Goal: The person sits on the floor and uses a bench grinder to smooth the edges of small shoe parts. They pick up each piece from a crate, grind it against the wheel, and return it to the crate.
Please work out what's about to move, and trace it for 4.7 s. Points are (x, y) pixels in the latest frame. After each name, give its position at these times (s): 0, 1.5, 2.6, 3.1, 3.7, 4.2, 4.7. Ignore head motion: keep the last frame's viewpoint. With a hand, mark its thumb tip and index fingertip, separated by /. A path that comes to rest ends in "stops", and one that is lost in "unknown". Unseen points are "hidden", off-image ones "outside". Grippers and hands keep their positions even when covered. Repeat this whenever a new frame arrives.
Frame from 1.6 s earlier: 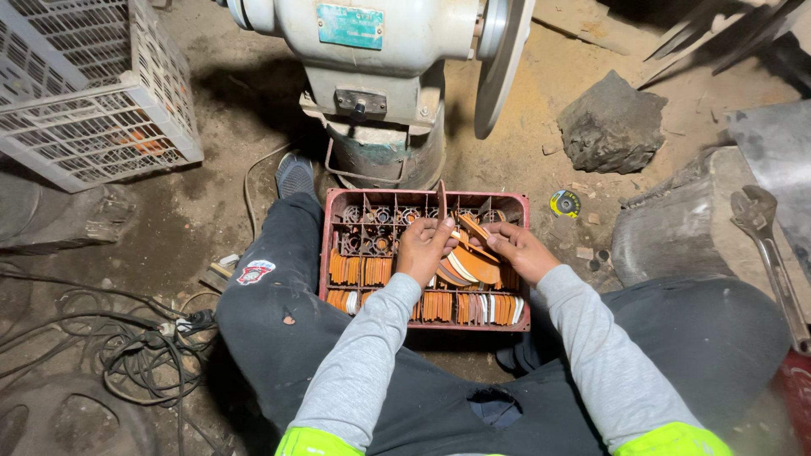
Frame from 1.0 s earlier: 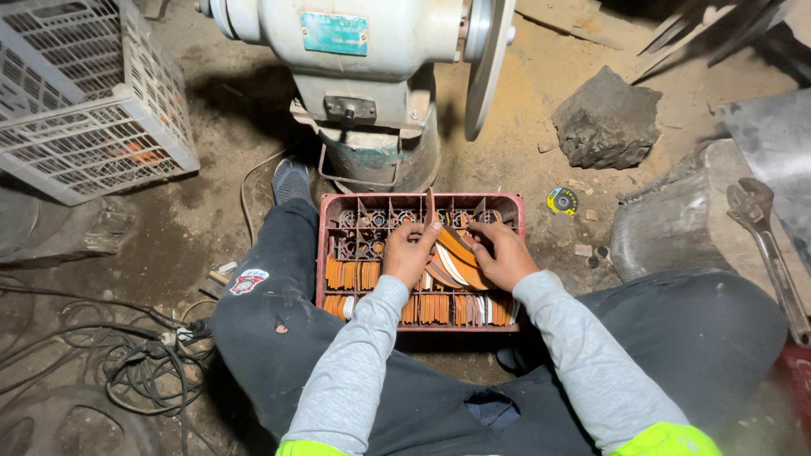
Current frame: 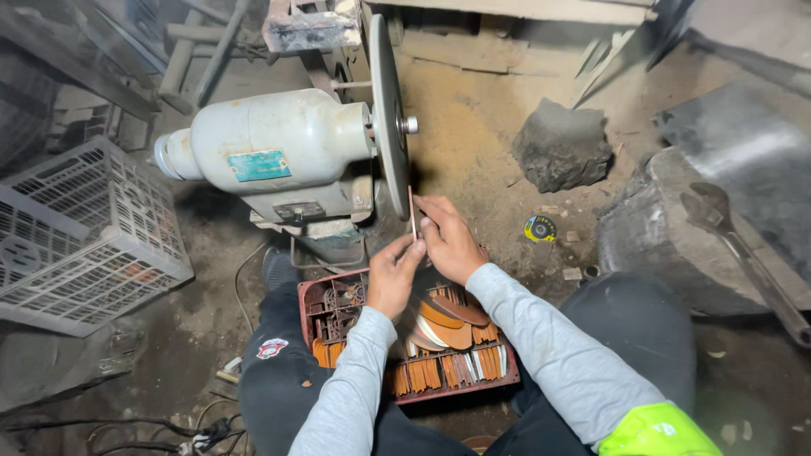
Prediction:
curved pinkish-brown shoe piece: (413, 215) (411, 207) (433, 268) (415, 215) (412, 225) stops
left hand: (422, 246)/(423, 237) (418, 237)/(423, 230) (431, 286)/(405, 259) (425, 241)/(435, 243) (422, 251)/(431, 251) (422, 247)/(431, 247) (416, 254)/(426, 251)
right hand: (428, 221)/(416, 198) (432, 221)/(417, 186) (448, 264)/(444, 246) (436, 228)/(417, 208) (435, 242)/(415, 218) (433, 233)/(415, 208) (425, 244)/(412, 216)

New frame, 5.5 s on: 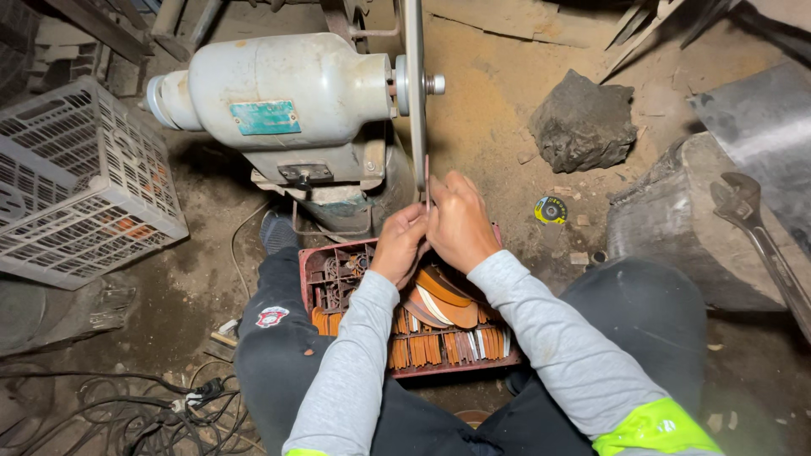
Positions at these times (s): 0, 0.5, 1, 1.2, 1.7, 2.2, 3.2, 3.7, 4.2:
curved pinkish-brown shoe piece: (427, 184) (447, 243) (482, 268) (482, 267) (488, 270) (498, 276) stops
curved brown shoe piece: (468, 288) (468, 288) (468, 288) (471, 290) (477, 270) (468, 253) (426, 176) (431, 220) (426, 179)
left hand: (430, 215)/(438, 211) (437, 256)/(424, 232) (450, 291)/(454, 272) (454, 299)/(456, 279) (466, 278)/(460, 277) (447, 252)/(458, 261) (433, 208)/(440, 207) (436, 245)/(428, 226) (437, 217)/(439, 206)
right hand: (439, 207)/(429, 190) (471, 236)/(467, 226) (503, 268)/(506, 253) (502, 264)/(508, 252) (487, 273)/(481, 252) (474, 252)/(472, 243) (446, 187)/(432, 158) (460, 207)/(443, 197) (447, 191)/(432, 163)

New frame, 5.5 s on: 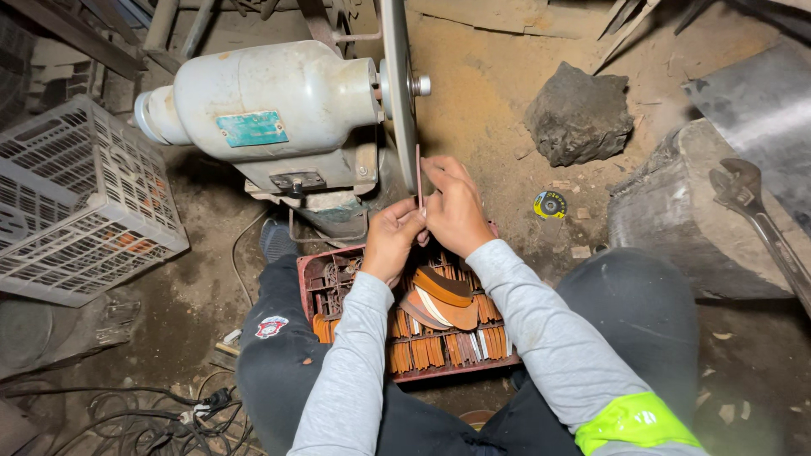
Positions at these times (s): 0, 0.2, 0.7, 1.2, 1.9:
curved brown shoe piece: (418, 179) (419, 179) (434, 227) (441, 247) (424, 196)
left hand: (426, 214)/(432, 209) (425, 214)/(431, 210) (433, 257)/(425, 247) (443, 268)/(410, 232) (439, 232)/(440, 215)
right hand: (440, 197)/(424, 163) (438, 200)/(424, 165) (453, 246)/(442, 234) (458, 228)/(453, 216) (443, 196)/(428, 181)

